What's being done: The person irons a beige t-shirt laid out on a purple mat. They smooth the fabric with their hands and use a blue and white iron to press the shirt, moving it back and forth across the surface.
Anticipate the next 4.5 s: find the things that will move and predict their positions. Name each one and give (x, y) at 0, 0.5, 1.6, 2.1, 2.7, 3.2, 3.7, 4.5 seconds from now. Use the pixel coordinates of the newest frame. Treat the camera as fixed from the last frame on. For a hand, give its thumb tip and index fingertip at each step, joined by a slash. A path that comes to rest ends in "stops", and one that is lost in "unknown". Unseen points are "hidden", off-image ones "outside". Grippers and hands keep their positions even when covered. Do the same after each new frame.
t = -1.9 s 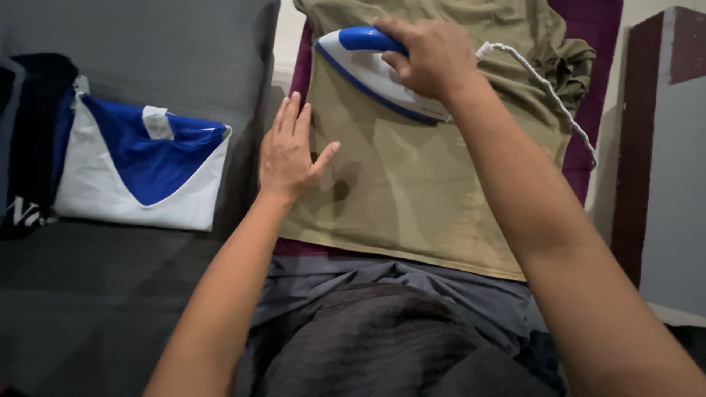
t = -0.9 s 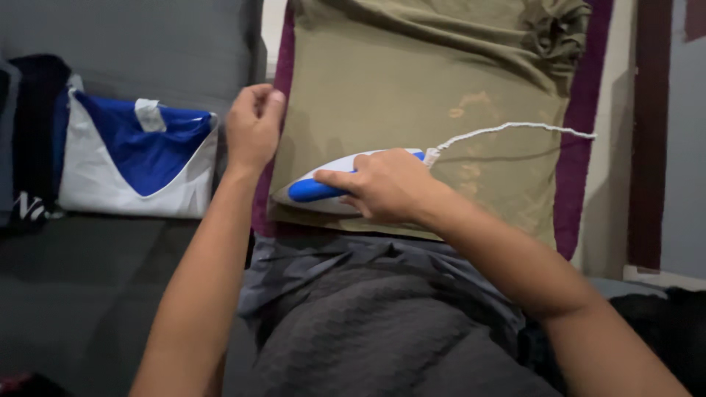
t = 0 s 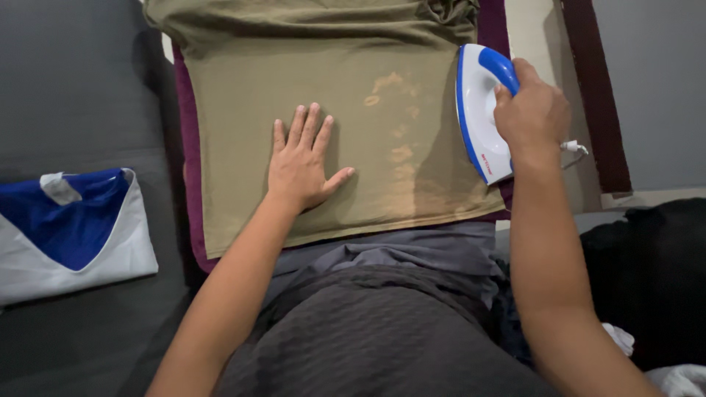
blue and white iron: (488, 112) (486, 178) (519, 61) outside outside stops
left hand: (350, 172)/(326, 117) (351, 170)/(327, 116) (278, 143)/(244, 107) (336, 84)/(320, 64) (370, 76)/(358, 60) (248, 115)/(210, 97) (220, 118)/(207, 125) (202, 81)/(181, 83)
right hand: (498, 93)/(515, 66) (498, 186)/(491, 158) (535, 64)/(557, 48) outside (489, 4)/outside (472, 101)/(491, 89) (477, 88)/(483, 94) (476, 50)/(487, 52)

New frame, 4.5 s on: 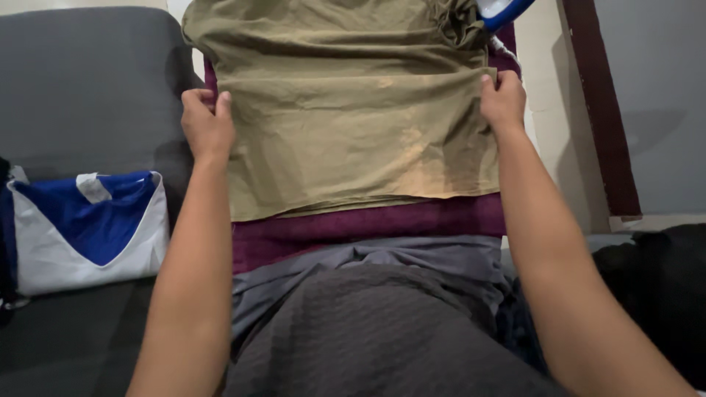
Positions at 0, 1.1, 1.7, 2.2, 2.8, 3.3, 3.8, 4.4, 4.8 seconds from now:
blue and white iron: (502, 9) (502, 9) (502, 9) (502, 9) outside (575, 1) (454, 159) (356, 184) (338, 172)
left hand: (228, 94)/(209, 94) (308, 211)/(311, 201) (321, 223)/(319, 212) (395, 209)/(392, 161) (410, 134)/(403, 100) (396, 148)/(393, 118) (290, 161)/(258, 135) (234, 175)/(216, 158) (230, 202)/(222, 205)
right hand: (486, 77)/(497, 79) (409, 203)/(411, 189) (448, 195)/(450, 187) (477, 172)/(501, 141) (493, 19)/(512, 10) (553, 42)/(569, 34) (470, 156)/(481, 137) (370, 194)/(372, 168) (352, 179)/(360, 154)

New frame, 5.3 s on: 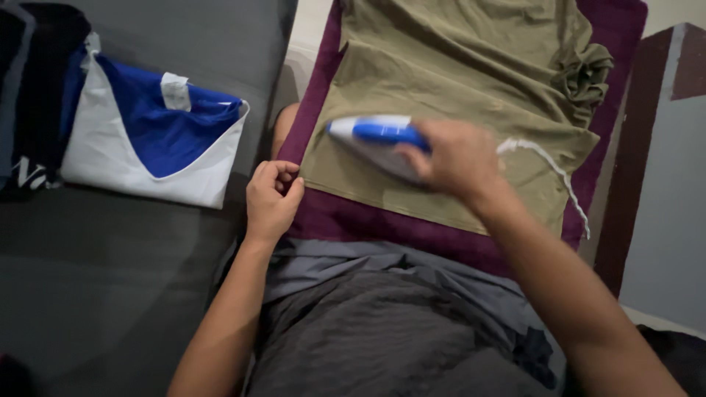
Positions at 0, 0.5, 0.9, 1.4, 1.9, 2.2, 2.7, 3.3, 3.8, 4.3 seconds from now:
blue and white iron: (392, 143) (377, 130) (377, 127) (368, 177) (524, 216) (523, 203) (570, 185) (525, 163) (509, 155) (422, 112)
left hand: (300, 177)/(294, 168) (301, 180)/(293, 169) (303, 182)/(292, 166) (299, 164)/(282, 135) (380, 162)/(355, 109) (403, 149)/(371, 98) (418, 161)/(399, 105) (394, 153)/(366, 97) (349, 155)/(321, 112) (315, 152)/(299, 126)
right hand: (400, 151)/(414, 129) (390, 127)/(397, 105) (382, 123)/(395, 103) (365, 190)/(378, 165) (517, 222)/(537, 198) (508, 204)/(530, 187) (558, 173)/(580, 174) (512, 154)/(530, 143) (502, 143)/(520, 131) (416, 105)/(432, 85)

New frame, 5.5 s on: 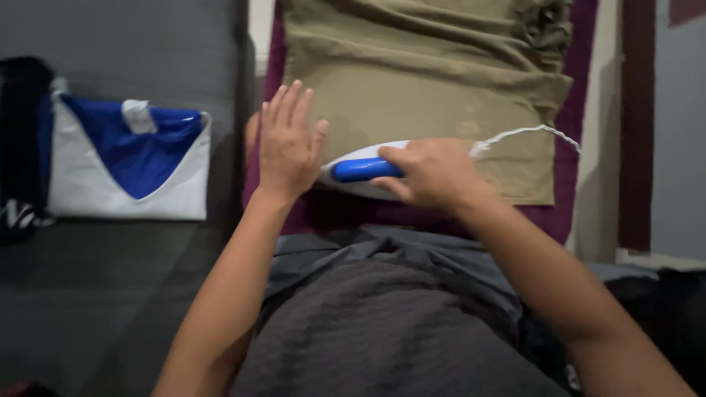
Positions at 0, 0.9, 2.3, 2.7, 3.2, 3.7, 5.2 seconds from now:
blue and white iron: (386, 170) (541, 122) (543, 182) (476, 112) (343, 97) (318, 108) (606, 86)
left hand: (322, 125)/(304, 91) (380, 160)/(359, 108) (375, 159)/(351, 104) (329, 149)/(296, 98) (295, 154)/(265, 124) (230, 143)/(229, 134) (417, 88)/(411, 61)
right hand: (378, 184)/(384, 157) (538, 120)/(556, 100) (543, 190)/(550, 168) (470, 99)/(489, 86) (340, 84)/(362, 71) (314, 105)/(335, 85) (614, 93)/(624, 94)

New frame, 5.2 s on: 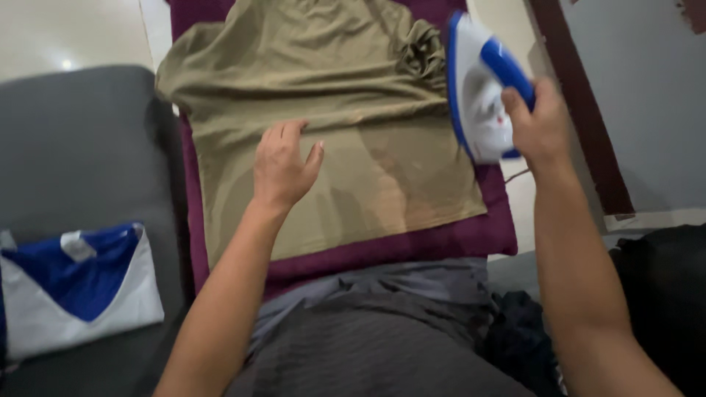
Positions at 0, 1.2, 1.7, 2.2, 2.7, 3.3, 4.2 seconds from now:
blue and white iron: (488, 94) (459, 2) (459, 2) (459, 2) (459, 2) (459, 2) (467, 71)
beige t-shirt: (325, 116) (325, 116) (325, 92) (329, 113) (336, 125) stops
left hand: (319, 144)/(305, 123) (276, 146)/(265, 139) (217, 198)/(195, 199) (204, 236)/(204, 240) (220, 263)/(215, 263) (286, 154)/(267, 150) (234, 178)/(215, 171)
right hand: (502, 94)/(515, 91) (455, 123)/(477, 108) (466, 148)/(480, 151) (505, 176)/(503, 183) (494, 210)/(505, 209) (478, 56)/(501, 43) (492, 98)/(503, 75)

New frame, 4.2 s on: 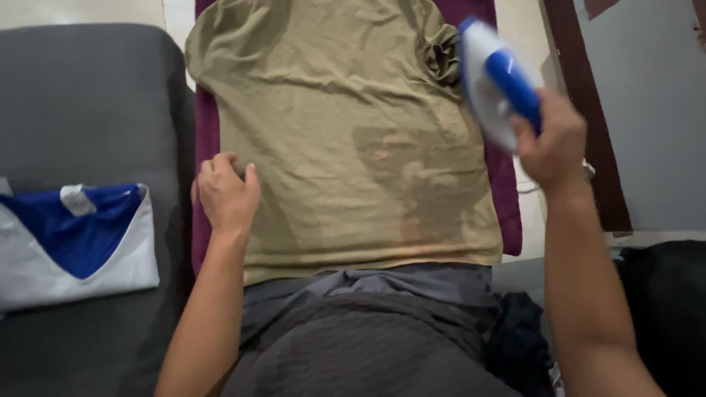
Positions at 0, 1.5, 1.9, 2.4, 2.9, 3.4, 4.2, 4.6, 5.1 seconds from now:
blue and white iron: (499, 88) (262, 121) (261, 142) (259, 170) (384, 150) (438, 149) (461, 129) (385, 130) (450, 125)
left hand: (250, 167)/(231, 158) (232, 218)/(225, 222) (230, 218)/(225, 222) (230, 218)/(217, 222) (290, 171)/(256, 138) (302, 174)/(263, 131) stops
right hand: (517, 117)/(531, 95) (271, 113)/(269, 91) (274, 130)/(268, 107) (270, 166)/(269, 144) (387, 134)/(404, 120) (442, 130)/(458, 116) (464, 105)/(482, 97) (387, 117)/(397, 97) (452, 103)/(469, 88)

